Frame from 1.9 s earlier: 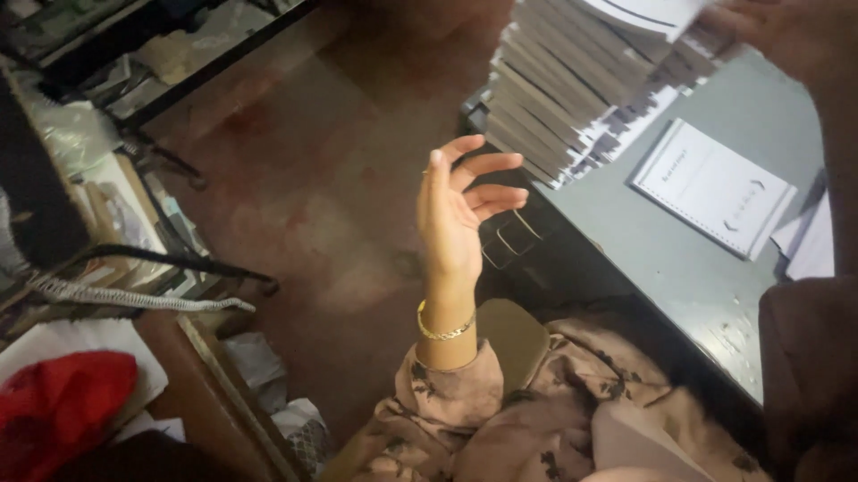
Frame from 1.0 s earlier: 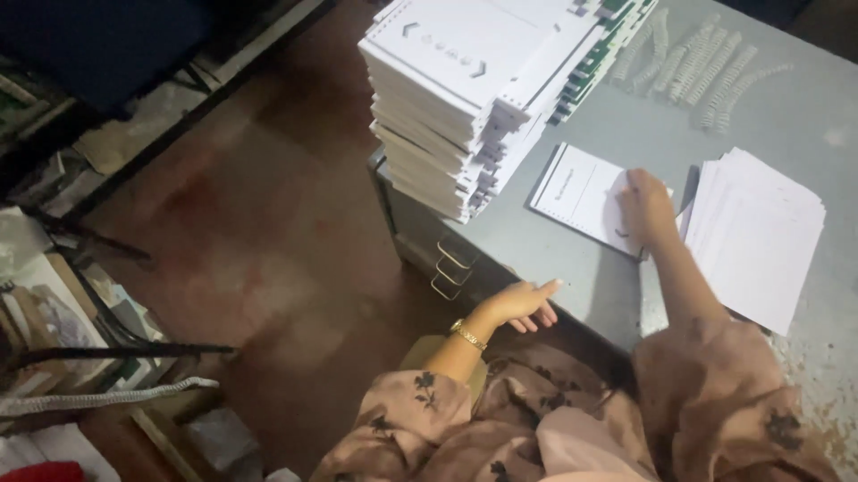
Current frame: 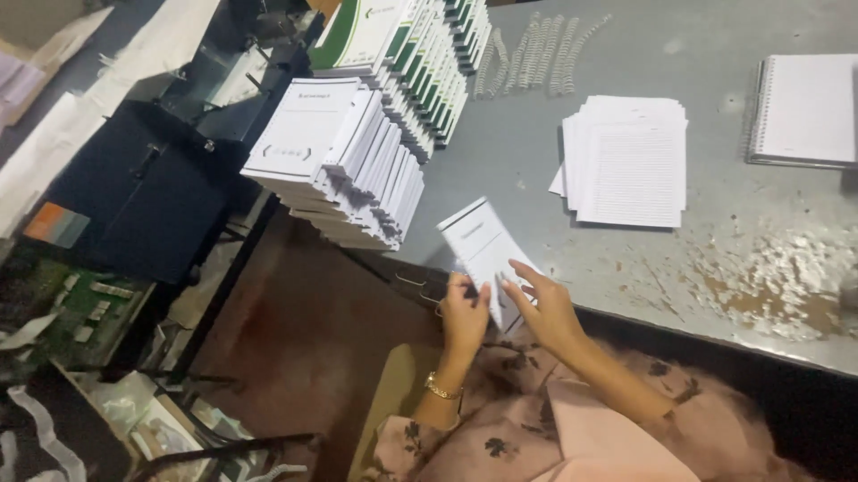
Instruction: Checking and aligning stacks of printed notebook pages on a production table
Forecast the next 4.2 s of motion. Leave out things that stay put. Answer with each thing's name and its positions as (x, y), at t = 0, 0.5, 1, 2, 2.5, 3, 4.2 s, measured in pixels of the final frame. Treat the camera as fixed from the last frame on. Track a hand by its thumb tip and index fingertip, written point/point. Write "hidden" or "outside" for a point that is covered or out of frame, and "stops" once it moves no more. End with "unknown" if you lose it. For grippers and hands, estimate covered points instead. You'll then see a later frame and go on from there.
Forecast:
notebook page block with printed title page: (491, 257) (614, 276) (636, 265) (656, 263) (647, 285) (630, 299) (622, 260)
left hand: (491, 288)/(476, 284) (601, 310)/(582, 286) (612, 265)/(601, 250) (616, 266)/(600, 257) (619, 279)/(599, 256) (604, 285)/(585, 288) (609, 250)/(627, 245)
right hand: (502, 286)/(510, 261) (635, 277)/(635, 277) (680, 283)/(685, 252) (669, 281)/(680, 278) (661, 288)/(677, 289) (650, 293)/(668, 292) (640, 267)/(646, 237)

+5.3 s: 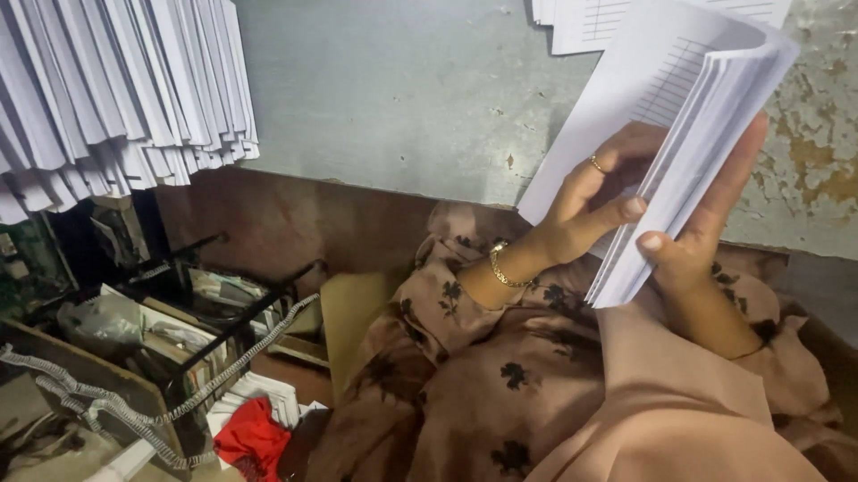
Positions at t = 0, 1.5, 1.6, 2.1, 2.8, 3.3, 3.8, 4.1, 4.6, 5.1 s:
notebook page block with printed title page: (684, 147) (687, 151) (686, 153) (686, 151) (687, 152) (688, 152) (688, 152) (689, 153) (688, 153) (697, 163)
left hand: (643, 201)/(665, 147) (628, 191)/(657, 161) (640, 203)/(661, 161) (639, 193)/(650, 154) (644, 201)/(648, 160) (629, 184)/(643, 140) (645, 200)/(646, 161) (645, 199)/(648, 162) (633, 177)/(642, 127) (596, 102)/(591, 46)
right hand: (645, 227)/(761, 127) (642, 230)/(762, 128) (643, 229)/(762, 130) (640, 228)/(762, 130) (642, 229)/(760, 128) (641, 229)/(761, 128) (643, 228)/(762, 129) (643, 228)/(762, 131) (651, 227)/(767, 125) (689, 171)/(757, 101)

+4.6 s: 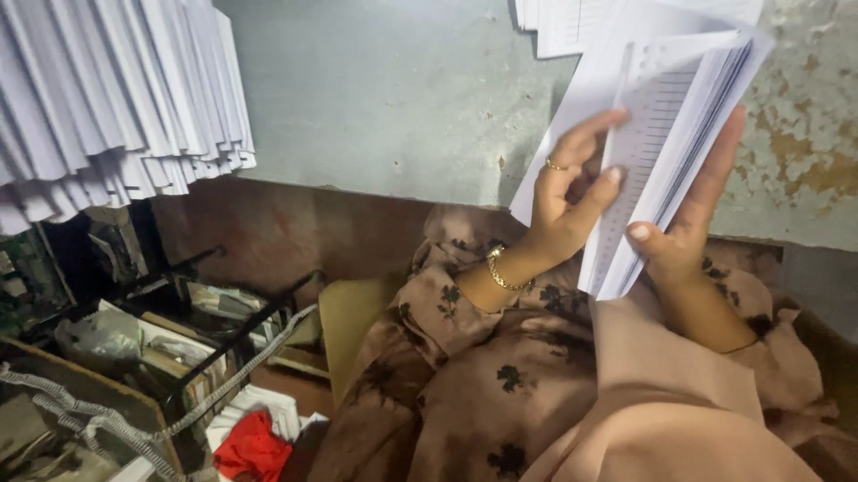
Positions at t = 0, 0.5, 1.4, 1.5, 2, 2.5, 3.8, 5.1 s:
notebook page block with printed title page: (668, 145) (689, 172) (762, 345) (781, 477) (720, 446) outside (698, 285) (683, 251)
left hand: (617, 171)/(623, 122) (576, 98)/(569, 45) (618, 223)/(616, 181) (705, 407)/(708, 310) (478, 442)/(491, 426) outside/(637, 468) (623, 222)/(601, 179) (560, 200)/(554, 146)
right hand: (636, 218)/(741, 114) (673, 165)/(734, 95) (753, 300)/(811, 232) (732, 340)/(809, 264) (727, 377)/(780, 325) (701, 435)/(766, 404) (712, 198)/(729, 184) (720, 142)/(754, 99)

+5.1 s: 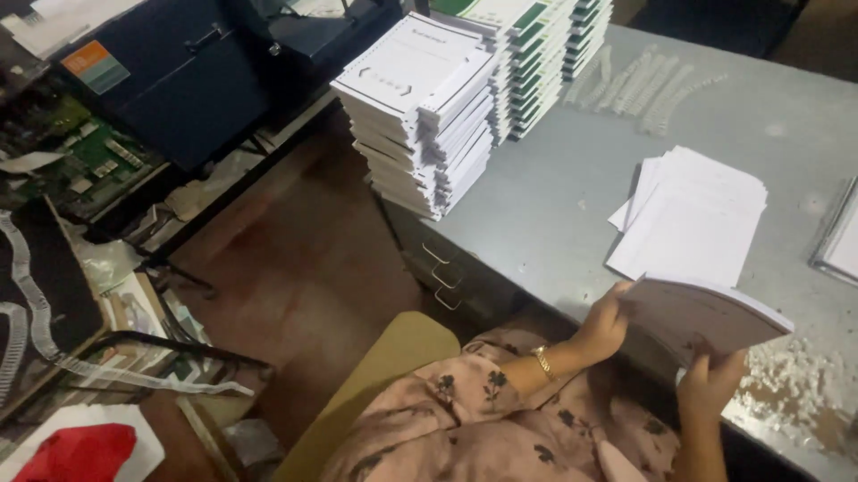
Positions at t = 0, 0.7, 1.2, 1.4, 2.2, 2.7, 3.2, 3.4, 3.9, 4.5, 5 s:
notebook page block with printed title page: (702, 317) (688, 308) (526, 200) (498, 164) (424, 56) (431, 63) (420, 61) stops
stack of lined punched pages: (690, 218) (690, 218) (690, 218) (690, 218) (690, 218) (690, 218) (690, 218) (690, 218) (690, 218) (678, 240) (661, 251)
left hand: (631, 308)/(640, 280) (614, 299)/(620, 285) (509, 234)/(504, 227) (479, 219)/(481, 200) (325, 166)/(339, 154) (336, 164)/(349, 153) (339, 165)/(354, 154) (341, 163)/(356, 153) (384, 167)/(398, 162) (648, 237)/(622, 215) (627, 235)/(605, 210)
right hand: (702, 347)/(720, 331) (681, 349)/(703, 332) (589, 266)/(603, 249) (592, 214)/(597, 205) (499, 65)/(500, 73) (499, 67)/(500, 58) (499, 35)/(515, 49) (512, 38)/(516, 53) unknown

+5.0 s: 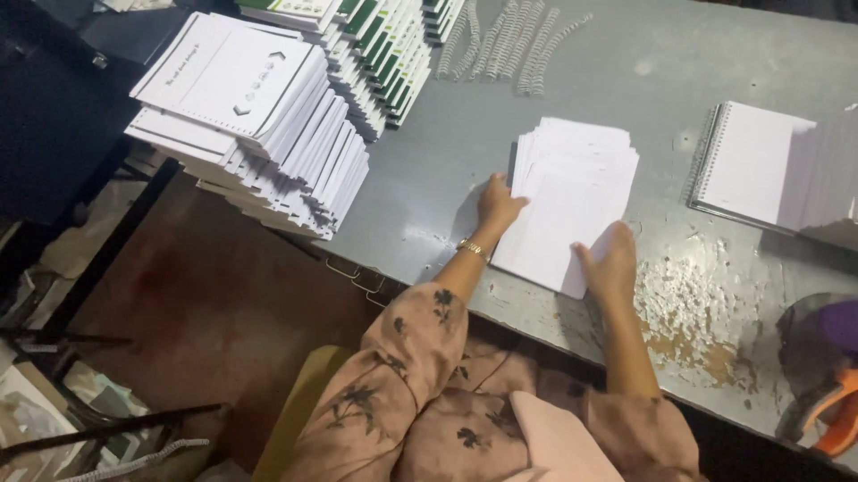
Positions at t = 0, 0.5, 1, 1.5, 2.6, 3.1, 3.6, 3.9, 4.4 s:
stack of lined punched pages: (566, 205) (535, 293) (533, 297) (526, 260) (559, 345) (580, 343) (573, 350) (622, 368) (688, 334)
loose fanned lined sheets: hidden (515, 225) (513, 241) (514, 210) (543, 263) stops
left hand: (528, 202)/(502, 179) (496, 291)/(478, 273) (511, 291)/(490, 276) (496, 257)/(471, 229) (538, 335)/(519, 323) (534, 325)/(512, 301) (508, 327)/(506, 318) (504, 316)/(542, 314) (626, 321)/(621, 290)
right hand: (576, 250)/(620, 229) (556, 338)/(590, 309) (571, 349)/(596, 324) (603, 396)/(587, 395) (599, 396)/(584, 398) (601, 386)/(621, 378) (590, 385)/(616, 381) (660, 417)/(675, 402) (732, 378)/(762, 364)

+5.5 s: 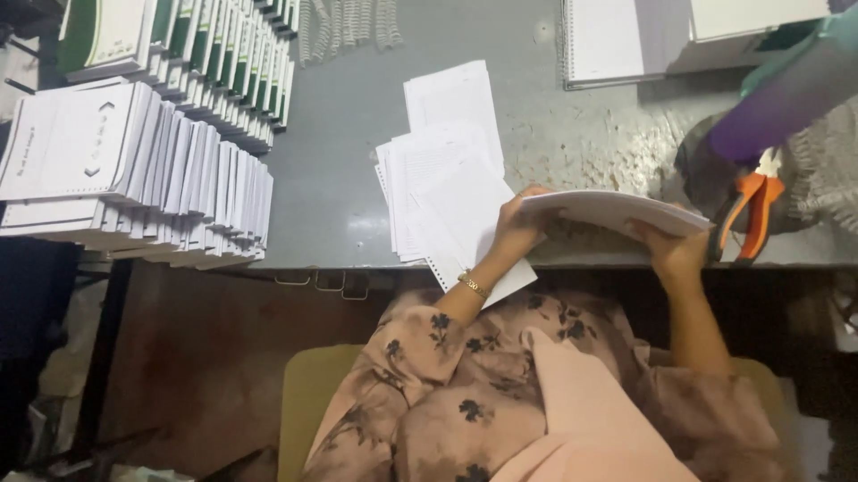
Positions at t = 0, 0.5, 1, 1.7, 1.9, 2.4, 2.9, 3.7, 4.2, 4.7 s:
stack of lined punched pages: (613, 214) (612, 222) (618, 210) (624, 215) (624, 217) (621, 212) (618, 214) (622, 212) (618, 206) (640, 185)
left hand: (553, 205)/(559, 199) (567, 208)/(555, 189) (559, 208)/(556, 191) (574, 214)/(564, 191) (574, 217)/(563, 185) (578, 213)/(563, 196) (569, 214)/(561, 189) (556, 194)/(555, 185) (567, 200)/(555, 179) (421, 204)/(422, 192)
right hand: (629, 223)/(648, 215) (627, 227)/(645, 211) (636, 230)/(669, 188) (564, 237)/(580, 187) (551, 234)/(565, 185) (598, 227)/(634, 182) (688, 260)/(715, 205) (663, 230)/(669, 227) (644, 260)/(648, 245) (621, 227)/(637, 229)

